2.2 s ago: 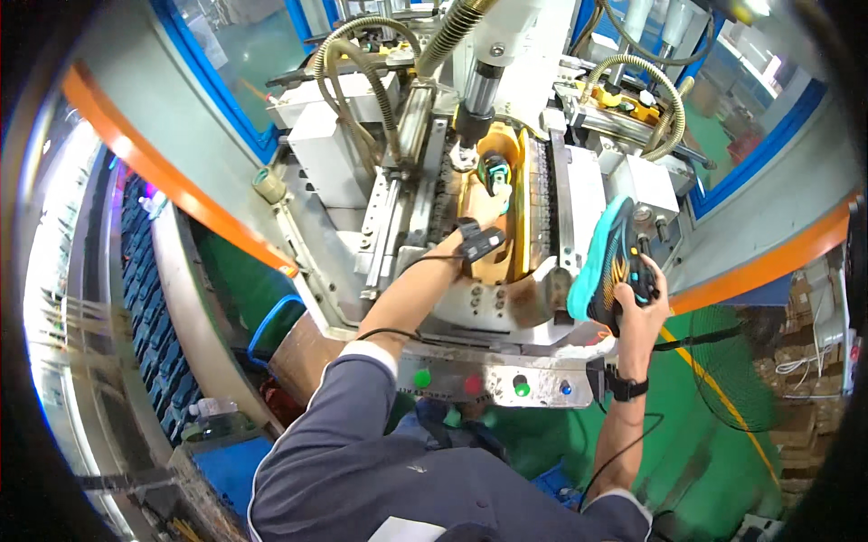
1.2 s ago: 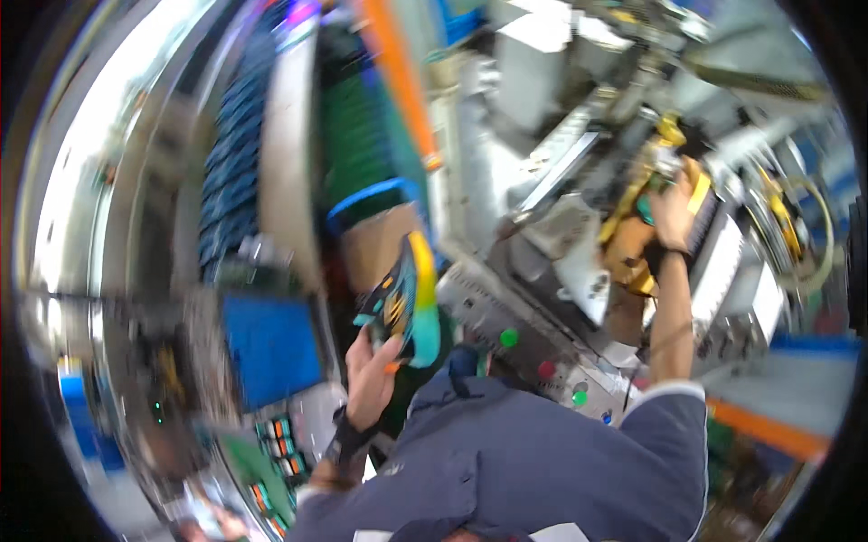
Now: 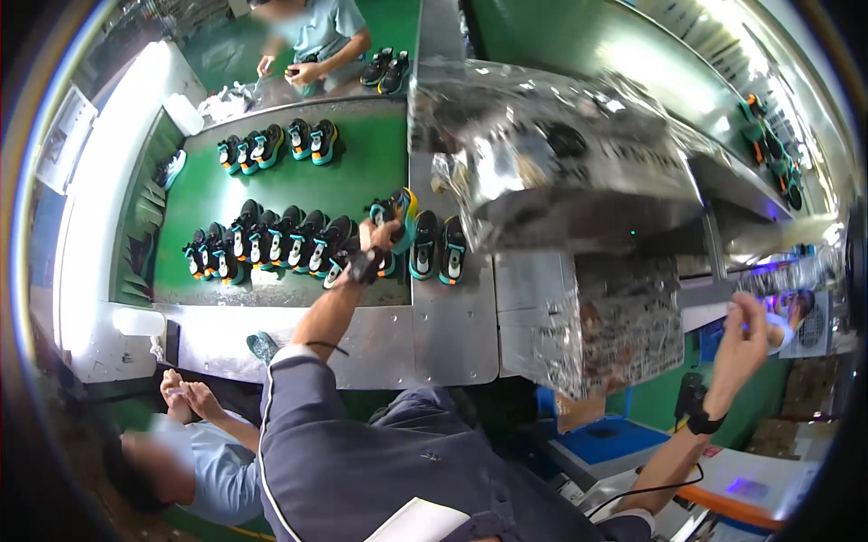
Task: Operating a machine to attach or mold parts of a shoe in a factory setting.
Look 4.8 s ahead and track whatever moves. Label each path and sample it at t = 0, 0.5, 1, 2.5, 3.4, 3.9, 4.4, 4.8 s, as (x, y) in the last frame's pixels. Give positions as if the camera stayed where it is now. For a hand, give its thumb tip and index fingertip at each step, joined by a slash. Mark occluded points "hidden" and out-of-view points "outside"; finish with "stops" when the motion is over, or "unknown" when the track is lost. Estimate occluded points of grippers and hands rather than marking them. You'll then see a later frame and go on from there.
black sneaker with teal and yellow sole: (395, 221) hidden hidden hidden hidden hidden (355, 250) (355, 250)
black sneaker with teal and yellow sole: hidden (734, 106) (737, 116) outside outside outside outside outside
black sneaker with teal and yellow sole: hidden hidden hidden outside outside outside (556, 511) (434, 385)
left hand: (395, 223)/(389, 225) (330, 198)/(324, 198) (361, 309)/(354, 305) outside outside (608, 524)/(614, 509) (531, 500)/(529, 486) (421, 371)/(417, 362)
right hand: (738, 307)/(741, 297) (747, 111)/(759, 130) (725, 92)/(751, 124) outside outside outside (540, 506)/(542, 504) (602, 498)/(608, 494)

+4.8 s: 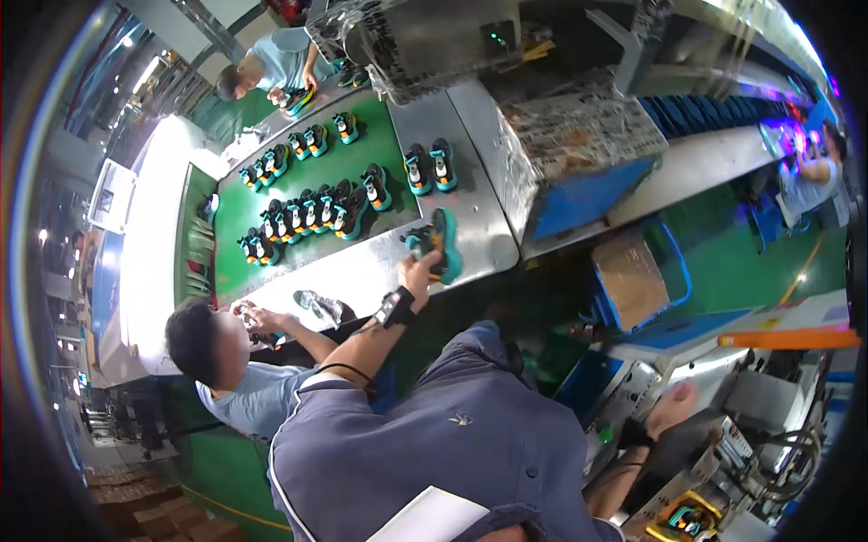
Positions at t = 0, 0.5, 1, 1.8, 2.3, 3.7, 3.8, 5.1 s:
black sneaker with teal and yellow sole: (435, 247) (393, 185) (398, 193) hidden hidden hidden hidden (380, 187)
black sneaker with teal and yellow sole: hidden outside outside (725, 295) outside outside outside (681, 517)
black sneaker with teal and yellow sole: hidden hidden hidden hidden outside (675, 514) (677, 511) (639, 377)
left hand: (435, 253)/(434, 251) (407, 199)/(389, 194) (413, 199)/(397, 198) (670, 290)/(700, 231) (626, 539)/(659, 525) (656, 524)/(677, 505) (663, 516)/(679, 501) (601, 375)/(601, 348)
right hand: (679, 383)/(685, 379) outside outside (699, 280)/(790, 288) outside outside outside (610, 411)/(618, 405)

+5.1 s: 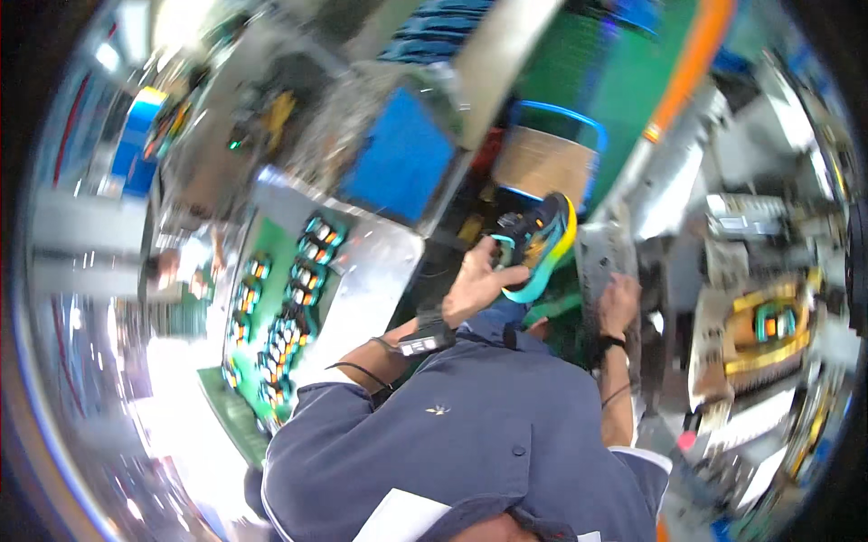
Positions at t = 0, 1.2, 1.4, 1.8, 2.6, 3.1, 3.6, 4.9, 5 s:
black sneaker with teal and yellow sole: (537, 247) (263, 247) (260, 267) hidden hidden hidden hidden hidden hidden
black sneaker with teal and yellow sole: hidden outside (277, 0) (215, 26) (588, 46) (742, 427) (693, 421) (770, 347) (761, 331)
black sneaker with teal and yellow sole: hidden hidden hidden hidden hidden hidden (801, 377) (747, 318) (731, 254)
left hand: (524, 272)/(511, 249) (283, 243)/(287, 249) (283, 266)/(283, 267) (334, 243)/(343, 234) (543, 259)/(577, 241) (735, 374)/(733, 362) (733, 402)/(713, 428) (722, 310)/(729, 300) (675, 251)/(689, 232)
right hand: (611, 286)/(614, 275) outside (279, 5)/outside (215, 36)/(219, 5) (591, 121)/(635, 58) (708, 445)/(746, 459) (700, 445)/(748, 433) (783, 344)/(788, 357) (778, 326)/(781, 340)

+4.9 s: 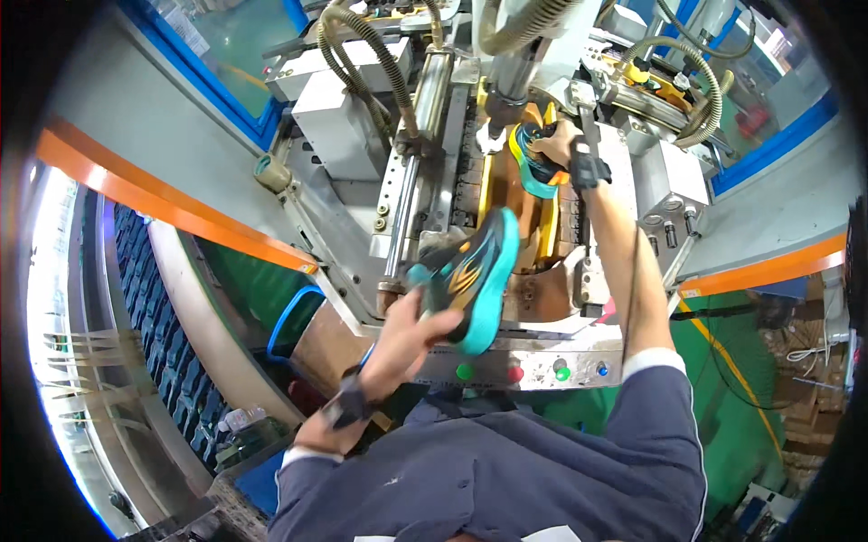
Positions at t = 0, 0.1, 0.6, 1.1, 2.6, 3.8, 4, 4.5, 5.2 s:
black sneaker with teal and yellow sole: (537, 159) (520, 161) (513, 152) stops
black sneaker with teal and yellow sole: (471, 280) (390, 320) (334, 405) (379, 478) outside hidden hidden hidden hidden
black sneaker with teal and yellow sole: hidden hidden hidden hidden hidden outside (421, 463) (599, 276) (615, 270)
left hand: (459, 303)/(456, 274) (384, 368)/(375, 326) (353, 426)/(345, 404) (399, 475)/(386, 464) (394, 535)/outside (275, 516)/(325, 478) (346, 442)/(382, 399) (535, 270)/(511, 239) (583, 279)/(583, 257)
right hand: (536, 144)/(552, 132) (519, 140)/(534, 133) (490, 213)/(487, 189) (440, 331)/(428, 328) outside outside/(281, 502) (471, 352)/(459, 310) (609, 302)/(620, 263) (631, 326)/(658, 270)

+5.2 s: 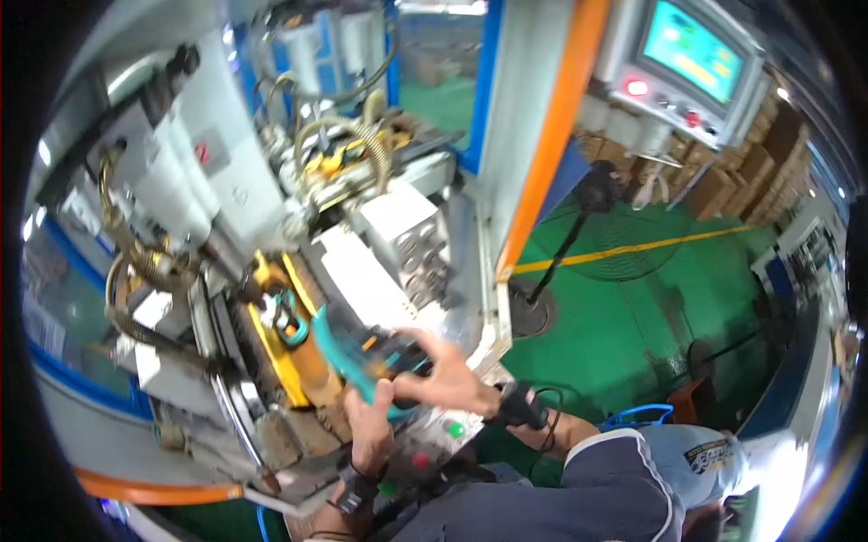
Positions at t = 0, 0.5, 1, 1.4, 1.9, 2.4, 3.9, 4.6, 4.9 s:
black sneaker with teal and yellow sole: hidden hidden hidden hidden hidden hidden hidden (285, 306) (300, 392)
black sneaker with teal and yellow sole: (364, 359) (343, 426) (362, 453) (359, 497) outside outside (371, 375) (373, 276) (309, 297)
left hand: (362, 378)/(358, 359) (333, 456)/(347, 424) (352, 483)/(358, 448) (380, 515)/(375, 495) outside outside (333, 461)/(326, 443) (304, 314)/(282, 319) (296, 403)/(301, 394)
right hand: (401, 387)/(391, 330) (678, 44)/(687, 22) (677, 41)/(680, 18) (543, 250)/(536, 201) outside outside (383, 380)/(383, 342) (378, 277)/(376, 252) (306, 289)/(311, 268)

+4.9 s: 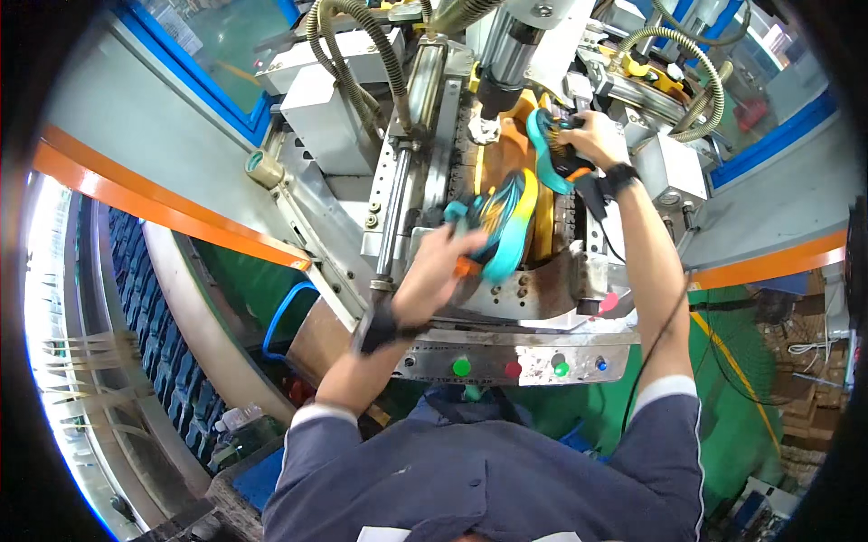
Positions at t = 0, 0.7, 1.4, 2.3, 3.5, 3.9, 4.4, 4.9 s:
black sneaker with teal and yellow sole: (496, 226) (338, 427) (392, 526) outside hidden hidden hidden hidden
black sneaker with teal and yellow sole: hidden hidden hidden hidden hidden (622, 221) (524, 132) (453, 262)
black sneaker with teal and yellow sole: (556, 149) (513, 164) (513, 164) hidden hidden hidden hidden hidden
black sneaker with teal and yellow sole: hidden hidden hidden outside (277, 473) (585, 347) (759, 309) (539, 148)
left hand: (485, 235)/(490, 228) (347, 452)/(335, 436) (397, 528)/(394, 523) outside (276, 518)/(278, 494) (530, 316)/(516, 275) (539, 152)/(510, 141) (442, 295)/(435, 267)
right hand: (565, 142)/(579, 129) (464, 296)/(459, 275) (371, 336)/(360, 327) unknown

